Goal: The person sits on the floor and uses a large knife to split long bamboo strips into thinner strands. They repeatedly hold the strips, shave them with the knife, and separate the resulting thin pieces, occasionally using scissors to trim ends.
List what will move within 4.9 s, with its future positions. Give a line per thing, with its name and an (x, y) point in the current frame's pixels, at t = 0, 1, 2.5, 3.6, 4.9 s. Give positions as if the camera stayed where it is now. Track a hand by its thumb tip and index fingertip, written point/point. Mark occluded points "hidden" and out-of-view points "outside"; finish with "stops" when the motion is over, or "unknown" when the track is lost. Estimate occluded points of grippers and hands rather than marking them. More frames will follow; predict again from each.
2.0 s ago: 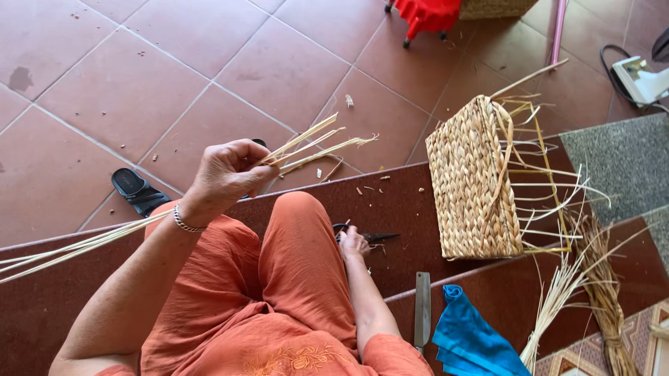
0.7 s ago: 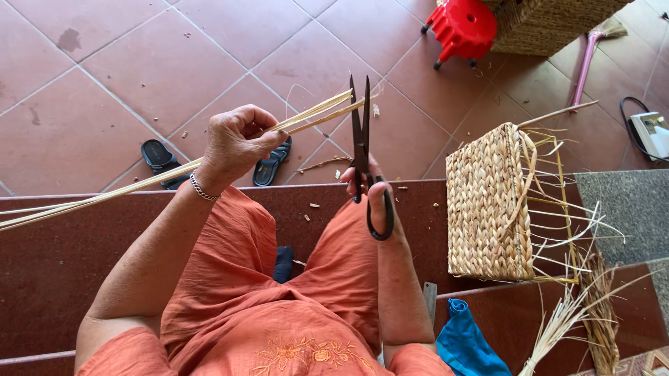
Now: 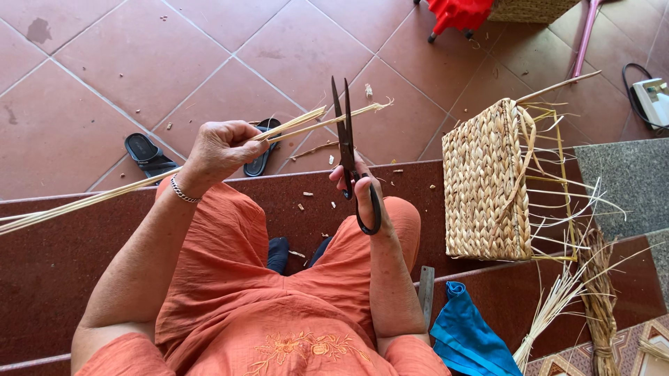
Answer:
bunch of long bamboo strips: (172, 173) (187, 185) (170, 184) (166, 183) (170, 188)
left hand: (263, 143)/(266, 140) (279, 152)/(282, 149) (278, 153)/(279, 147) (279, 151)/(281, 148) (283, 160)/(284, 158)
right hand: (368, 183)/(342, 148) (341, 182)/(339, 175) (328, 181)/(327, 170) (345, 168)/(339, 158) (348, 181)/(349, 159)

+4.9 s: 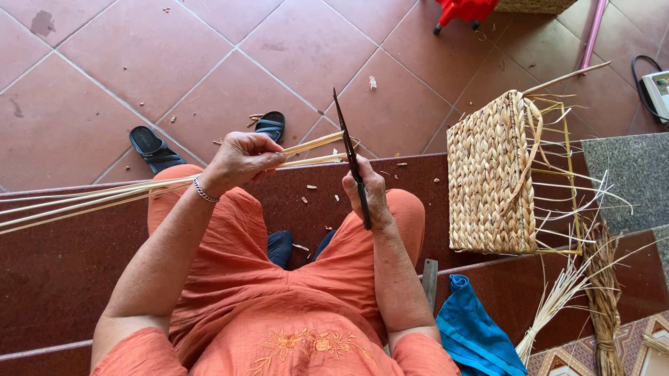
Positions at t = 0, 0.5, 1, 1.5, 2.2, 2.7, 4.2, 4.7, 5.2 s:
black metal scissors: (352, 162) (400, 152) (425, 174) hidden hidden (370, 199) stops
bunch of long bamboo strips: (176, 183) (159, 153) (173, 187) (126, 193) (129, 171) (215, 188) (227, 175) (253, 134) (240, 49)
left hand: (282, 157)/(282, 155) (267, 115)/(266, 111) (307, 142)/(302, 143) (324, 136)/(318, 135) (311, 123)/(301, 127) (290, 180)/(293, 168) unknown
right hand: (343, 176)/(345, 155) (393, 153)/(375, 146) (407, 158)/(414, 163) (371, 192)/(376, 194) (403, 89)/(399, 83) (271, 157)/(283, 136) (273, 134)/(274, 130) (279, 151)/(280, 151) (283, 103)/(286, 94)

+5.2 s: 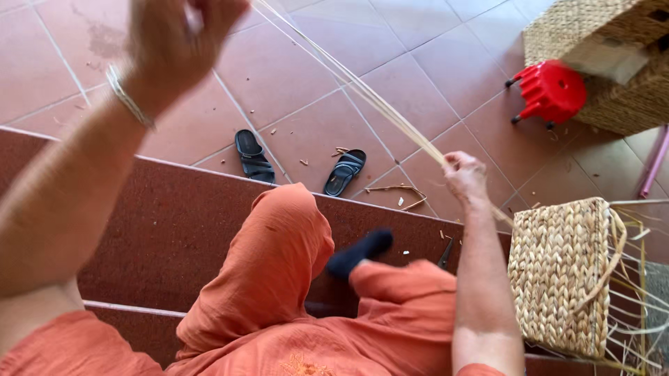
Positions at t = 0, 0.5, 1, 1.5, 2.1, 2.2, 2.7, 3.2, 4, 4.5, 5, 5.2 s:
black metal scissors: (444, 256) (444, 256) (444, 256) (444, 256) (444, 256) (444, 256) (440, 274) (458, 269) (419, 223) (422, 228) (440, 236) (471, 249)
bunch of long bamboo strips: (361, 89) (345, 97) (348, 151) stops
single long bamboo strip: hidden (279, 161) (337, 172) (363, 256) (361, 221) (366, 223) (346, 189) (328, 165) (297, 172) (299, 173) (311, 183) (319, 187)
left hand: (249, 34)/(234, 51) (301, 161)/(295, 162) (358, 178)/(350, 178) (416, 262)/(427, 252) (400, 227)/(396, 226) (404, 229)/(405, 228) (420, 215)/(424, 214) (432, 202)/(425, 201) (423, 198)/(423, 193) (433, 208)/(431, 204) (447, 215)/(443, 211) (449, 206)/(448, 203)
right hand: (438, 161)/(441, 153) (423, 210)/(423, 206) (485, 249)/(491, 229) (448, 281)/(443, 278) (459, 375)/outside (459, 366)/(457, 365) (447, 283)/(456, 274) (461, 251)/(465, 256) (411, 239)/(430, 215) (407, 230)/(426, 222) (424, 231)/(429, 230) (450, 248)/(448, 237)

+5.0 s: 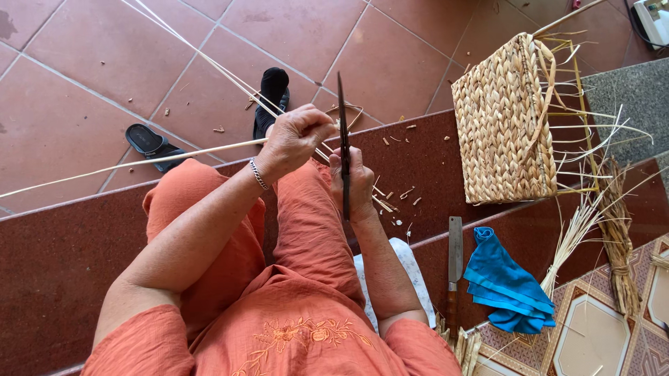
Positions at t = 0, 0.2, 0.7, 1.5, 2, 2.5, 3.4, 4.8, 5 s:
black metal scissors: (344, 148) (377, 147) (429, 268) (410, 264) stops
large knife with wooden handle: (454, 272) (454, 272) (454, 272) (450, 269) (429, 206) (347, 148) (350, 152) stops
single long bamboo strip: (172, 158) (181, 158) (306, 150) (312, 151) (202, 163) (159, 156) (168, 151) stops
left hand: (339, 123)/(335, 121) (336, 114)/(334, 111) (313, 151)/(310, 150) (308, 153)/(311, 150) (326, 148)/(329, 146) (313, 148)/(314, 144) (314, 156)/(308, 154) (321, 158)/(306, 154) (320, 160)/(305, 154)
right hand: (329, 150)/(337, 145) (362, 154)/(359, 144) (401, 277)/(429, 268) (437, 280)/(466, 268) (443, 212)/(413, 196) (366, 160)/(323, 141) (365, 169)/(321, 151) (363, 168)/(323, 189) (363, 169)/(324, 194)

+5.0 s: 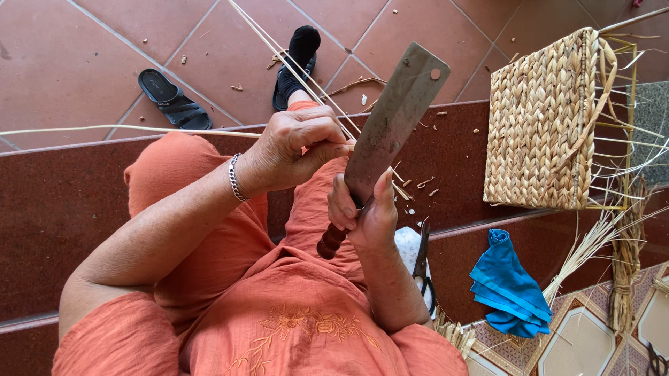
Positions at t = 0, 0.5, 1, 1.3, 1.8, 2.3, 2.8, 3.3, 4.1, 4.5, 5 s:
large knife with wooden handle: (380, 149) (371, 147) (380, 160) (381, 164) (378, 163) (372, 158) (383, 162) (394, 160) (432, 163) (445, 169) (414, 159)
single long bamboo strip: (178, 131) (179, 128) (181, 137) (178, 138) (181, 137) (187, 145) (191, 147) (203, 150) (206, 146) (212, 139) (218, 157)
left hand: (351, 155)/(334, 146) (345, 156)/(331, 148) (337, 157)/(323, 153) (341, 160)/(328, 155) (343, 168)/(326, 163) (342, 164)/(335, 158) (339, 170)/(327, 167) (337, 168)/(333, 163) (341, 146)/(342, 145) (345, 151)/(344, 142) (378, 165)/(377, 164)
right hand: (397, 171)/(348, 191) (392, 161)/(343, 149) (399, 169)/(341, 148) (398, 168)/(339, 155) (395, 174)/(339, 162) (393, 166)/(341, 153) (399, 172)/(343, 161) (412, 174)/(354, 157) (453, 184)/(397, 141) (467, 184)/(410, 141) (437, 181)/(382, 160)

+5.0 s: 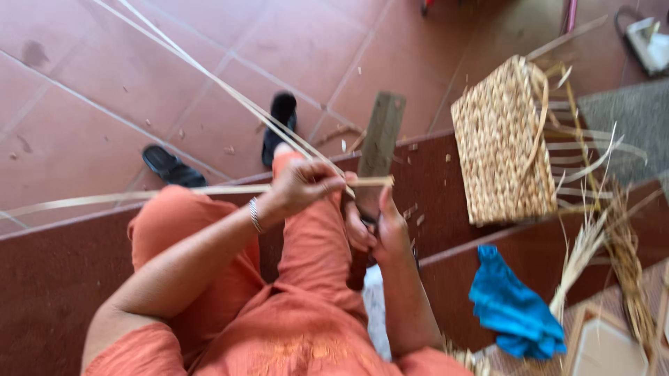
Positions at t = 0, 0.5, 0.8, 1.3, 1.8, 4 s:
large knife with wooden handle: (373, 172) (460, 190) (487, 191) (477, 198) (474, 178) (414, 187)
single long bamboo strip: (204, 190) (232, 210) (243, 209) (229, 212) (216, 217) (310, 192)
left hand: (346, 183)/(346, 183) (432, 185)/(424, 185) (454, 187)/(444, 185) (501, 190)/(514, 168) (482, 166)/(476, 153) (67, 11)/(68, 2)
right hand: (396, 187)/(348, 178) (484, 190)/(434, 182) (511, 189)/(459, 181) (506, 183)/(456, 196) (505, 172)/(443, 175) (441, 191)/(394, 173)

